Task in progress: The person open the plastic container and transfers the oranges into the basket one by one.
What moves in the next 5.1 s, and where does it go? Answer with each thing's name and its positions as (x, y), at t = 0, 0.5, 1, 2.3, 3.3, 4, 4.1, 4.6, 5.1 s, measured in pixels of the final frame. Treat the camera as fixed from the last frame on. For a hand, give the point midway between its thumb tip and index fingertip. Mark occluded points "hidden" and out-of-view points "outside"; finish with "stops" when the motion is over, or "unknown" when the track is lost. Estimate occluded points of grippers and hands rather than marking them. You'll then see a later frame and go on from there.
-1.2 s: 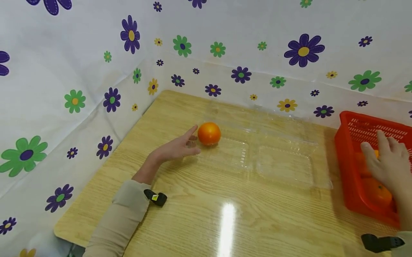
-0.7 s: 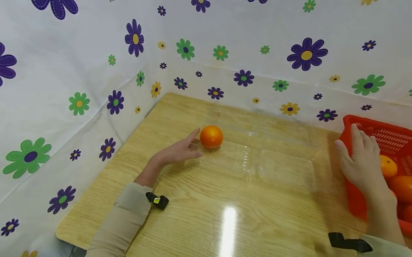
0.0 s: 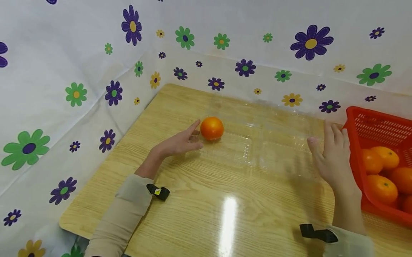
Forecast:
orange: (212, 128) (212, 128) (212, 128) (211, 131) (218, 135) (219, 137) (219, 136) (221, 136) (226, 129)
right hand: (305, 129) (277, 125) (243, 124) (198, 131) (201, 134) (203, 136) (203, 137) (207, 137) (210, 128)

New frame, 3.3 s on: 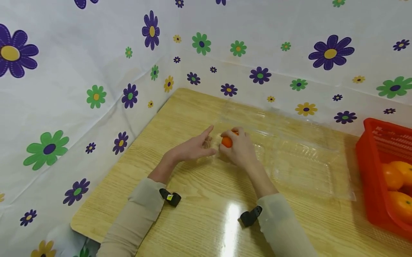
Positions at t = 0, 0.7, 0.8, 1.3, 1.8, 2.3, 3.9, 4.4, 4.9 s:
orange: (230, 141) (232, 143) (231, 142) (234, 142) (239, 135) (254, 126) outside outside outside
right hand: (213, 140) (216, 142) (216, 142) (219, 142) (223, 133) (236, 126) (395, 143) unknown

